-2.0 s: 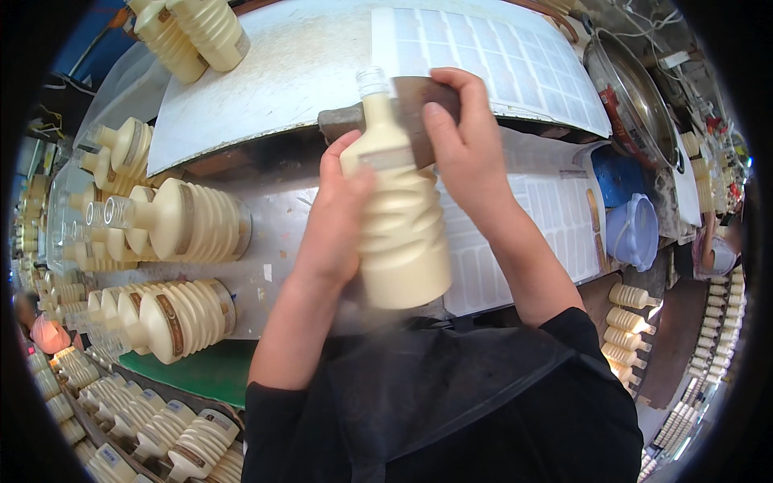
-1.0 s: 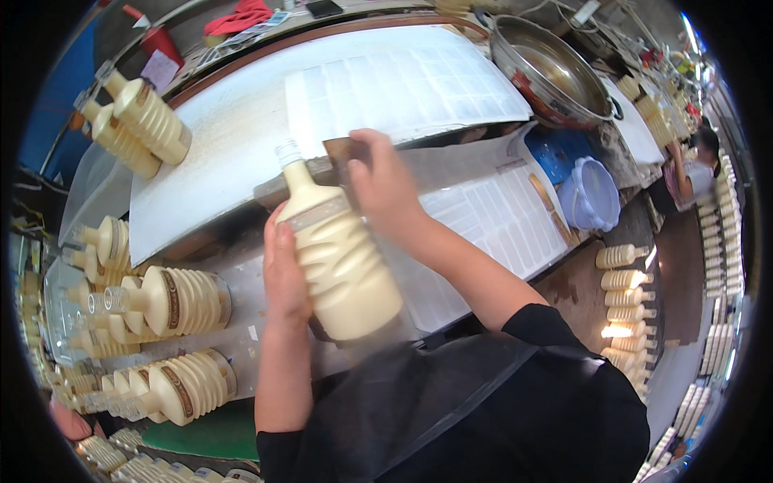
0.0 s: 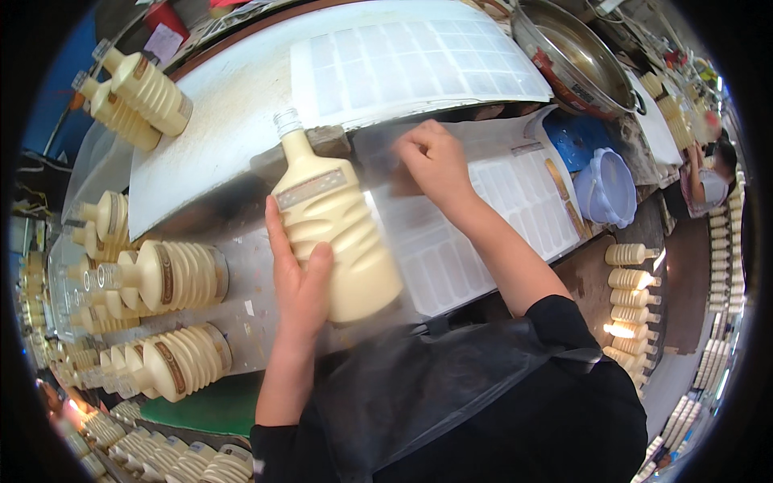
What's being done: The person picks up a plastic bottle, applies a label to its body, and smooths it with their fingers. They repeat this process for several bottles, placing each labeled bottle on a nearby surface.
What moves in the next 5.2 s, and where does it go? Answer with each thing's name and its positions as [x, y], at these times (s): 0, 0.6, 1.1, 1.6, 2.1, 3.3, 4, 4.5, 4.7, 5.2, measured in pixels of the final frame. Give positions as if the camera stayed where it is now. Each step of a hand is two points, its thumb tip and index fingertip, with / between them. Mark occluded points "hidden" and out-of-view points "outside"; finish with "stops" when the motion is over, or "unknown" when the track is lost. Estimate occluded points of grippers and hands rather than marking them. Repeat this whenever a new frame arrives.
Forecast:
flat brown scraper: [405, 179] [410, 175] [422, 336] [437, 313] [418, 313] stops
left hand: [326, 243]/[271, 198] [348, 285]/[291, 239] [327, 287]/[294, 245] [349, 282]/[297, 246] [348, 282]/[293, 245] [338, 274]/[295, 240] [333, 276]/[293, 241] [334, 278]/[298, 246] stops
right hand: [395, 146]/[396, 136] [406, 142]/[399, 139] [375, 285]/[367, 252] [383, 264]/[395, 233] [365, 266]/[387, 216] [359, 277]/[379, 228] [366, 274]/[379, 229] [368, 269]/[380, 237] stops

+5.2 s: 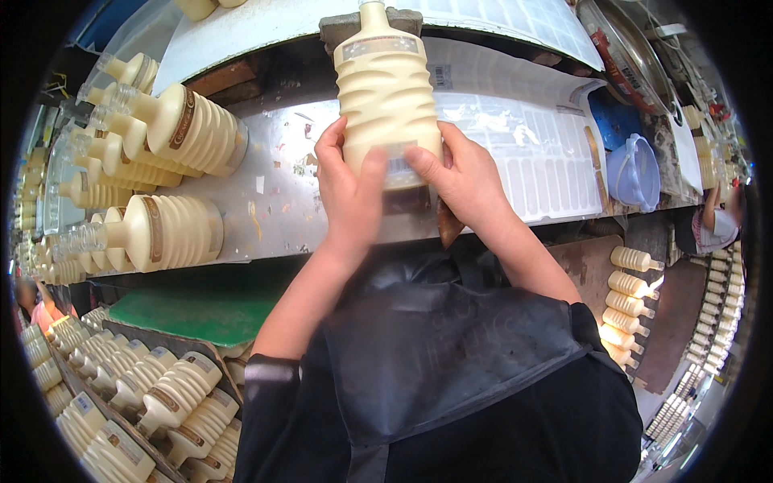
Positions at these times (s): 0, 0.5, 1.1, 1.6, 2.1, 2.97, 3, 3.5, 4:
flat brown scraper: [449, 223] [450, 222] [460, 227] [456, 226] [412, 138] [447, 124] [443, 137] [414, 155] [416, 174]
barcode label: [396, 161] [398, 160] [395, 159] [395, 159] [395, 162] [395, 162] [396, 162] [409, 148] [405, 151]
left hand: [379, 149]/[340, 120] [386, 152]/[344, 121] [373, 158]/[340, 122] [378, 158]/[340, 124] [386, 176]/[339, 127] [374, 153]/[335, 119] [378, 160]/[336, 119] [390, 177]/[354, 132] [395, 185]/[348, 143]
right hand: [407, 151]/[425, 134] [409, 154]/[425, 134] [414, 159]/[424, 134] [411, 160]/[424, 131] [424, 146]/[415, 119] [445, 135]/[448, 107] [442, 137]/[442, 112] [415, 209]/[402, 188] [428, 168]/[437, 145]

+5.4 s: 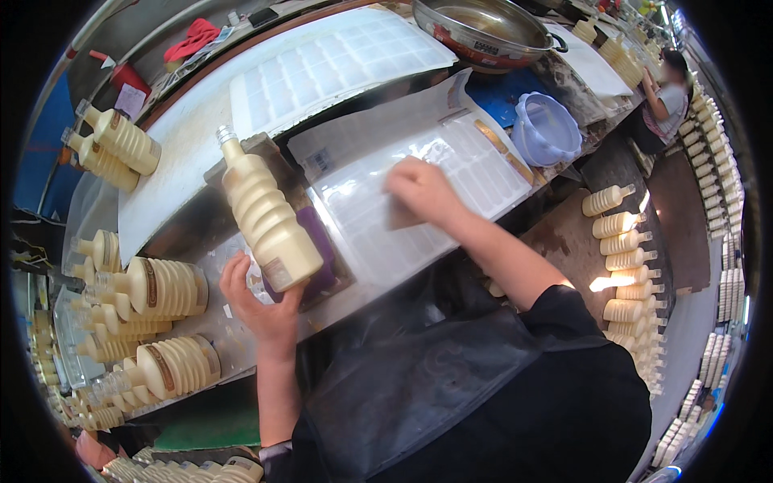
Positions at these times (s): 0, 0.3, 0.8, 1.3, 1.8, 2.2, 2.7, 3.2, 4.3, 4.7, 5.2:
cream ribbed bottle: [266, 217] [271, 218] [270, 222] [279, 216] [282, 217] [275, 246] [130, 141] [126, 141] [145, 116] stops
cream ribbed bottle: hidden hidden hidden hidden hidden hidden hidden [616, 356] [593, 357] [574, 263] [280, 245]
flat brown scraper: [402, 214] [451, 169] [462, 183] [499, 222] [499, 237] [482, 221] [519, 258] [588, 305] [609, 311] [620, 315] [404, 206]
narrow translucent label strip: [453, 117] [455, 116] [435, 137] [458, 163] stops
left hand: [296, 275]/[251, 253] [301, 276]/[262, 254] [301, 276]/[256, 252] [303, 275]/[263, 251] [207, 193]/[228, 178] [227, 213]/[227, 191] [92, 115]/[85, 126] [101, 107]/[84, 125] [212, 45]/[212, 36] [432, 174]/[441, 146] [314, 229]/[273, 183]
right hand: [389, 184]/[385, 183] [450, 140]/[448, 122] [459, 153]/[442, 133] [496, 190]/[480, 170] [489, 199]/[483, 197] [463, 185]/[455, 184] [510, 215]/[501, 214] [597, 273]/[590, 279] [607, 348]/[611, 352] [619, 277]/[624, 277] [333, 159]/[338, 136]

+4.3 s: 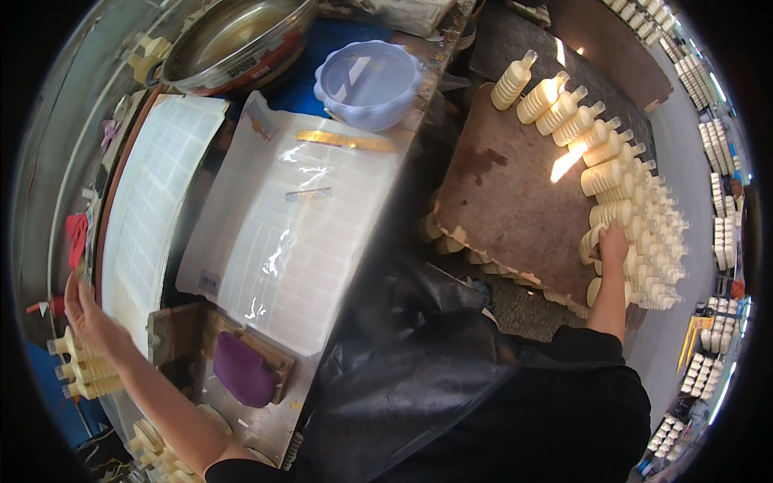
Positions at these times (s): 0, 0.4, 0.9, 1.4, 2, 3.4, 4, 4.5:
cream ribbed bottle: [597, 243] [489, 217] [194, 422] [193, 383] [206, 363] [203, 376] stops
flat brown scraper: [571, 233] [582, 244] [252, 321] [273, 352] [382, 229] [400, 220] [202, 346] [213, 336]
narrow translucent label strip: [308, 193] [308, 193] [308, 193] [308, 193] [319, 187] [368, 197] [177, 343] [183, 341]
left hand: [77, 282]/[72, 271] [243, 290]/[231, 259] [220, 371]/[184, 341] [224, 363]/[190, 360] [221, 387]/[201, 374] [226, 376]/[201, 363] [175, 363]/[173, 350] [176, 360]/[175, 352]
right hand: [605, 228]/[612, 229] [557, 203]/[566, 194] [183, 331]/[182, 290] [224, 357]/[211, 316] [351, 197]/[339, 183] [361, 197]/[369, 199] [168, 341]/[176, 338] [177, 327]/[186, 326]

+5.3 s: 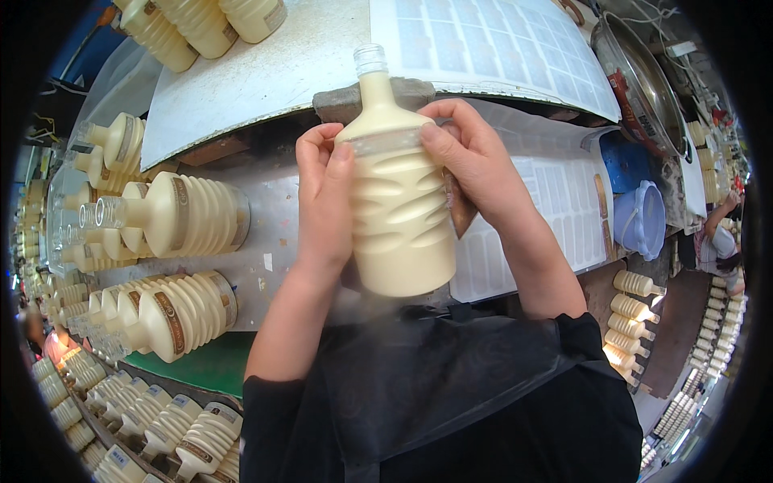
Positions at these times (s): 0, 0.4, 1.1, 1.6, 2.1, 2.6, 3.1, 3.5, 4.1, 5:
flat brown scraper: [461, 208] [459, 207] [462, 198] [463, 218] [466, 202] [457, 199] [455, 198] [461, 196] [462, 192] [458, 207]
left hand: [353, 148]/[341, 127] [352, 145]/[342, 129] [375, 170]/[337, 128] [365, 175]/[346, 137] [408, 180]/[349, 140] [418, 182]/[352, 138] unknown
right hand: [422, 125]/[420, 120] [417, 132]/[420, 122] [435, 134]/[416, 117] [442, 149]/[424, 125] [414, 136]/[428, 115] [399, 139]/[434, 121] [397, 138]/[435, 121] [406, 129]/[436, 121] [432, 121]/[407, 121] [421, 120]/[400, 116]

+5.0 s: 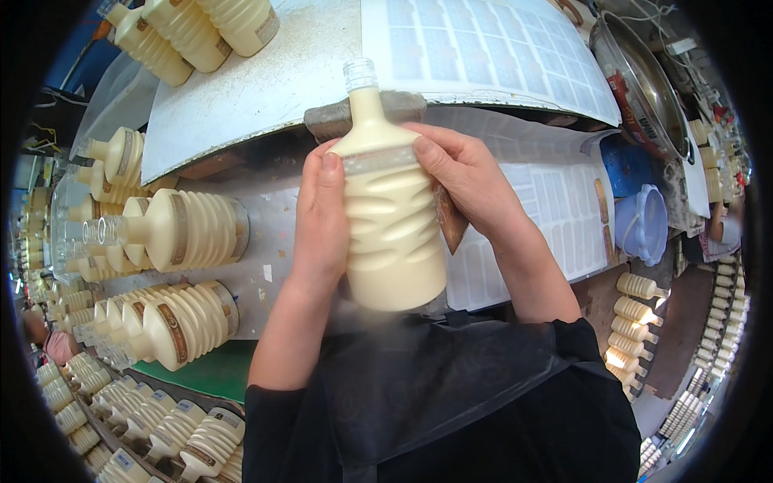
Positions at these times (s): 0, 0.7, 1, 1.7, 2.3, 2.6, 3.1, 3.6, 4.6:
cream ribbed bottle: [389, 217] [390, 217] [392, 217] [392, 217] [392, 215] [397, 250] [392, 214] [390, 219] [383, 210]
flat brown scraper: [452, 220] [429, 160] [460, 153] [405, 108] [419, 109] [318, 105] [405, 96] [423, 108] hidden
narrow translucent label strip: [379, 161] [377, 158] [386, 156] [386, 155] [379, 159] [378, 158] [376, 158] [379, 154] [367, 147]
left hand: [324, 154]/[353, 141] [332, 147]/[359, 138] [325, 145]/[362, 133] [346, 147]/[362, 132] [343, 156]/[358, 132] [401, 178]/[359, 129] [341, 154]/[359, 133] [387, 225]/[337, 156] [372, 250]/[328, 193]
right hand: [412, 133]/[393, 128] [443, 143]/[437, 123] [456, 151]/[459, 122] [415, 108]/[415, 69] [430, 104]/[432, 67] [331, 127]/[340, 106] [421, 108]/[425, 67] [433, 113]/[443, 76] [502, 271]/[499, 240]

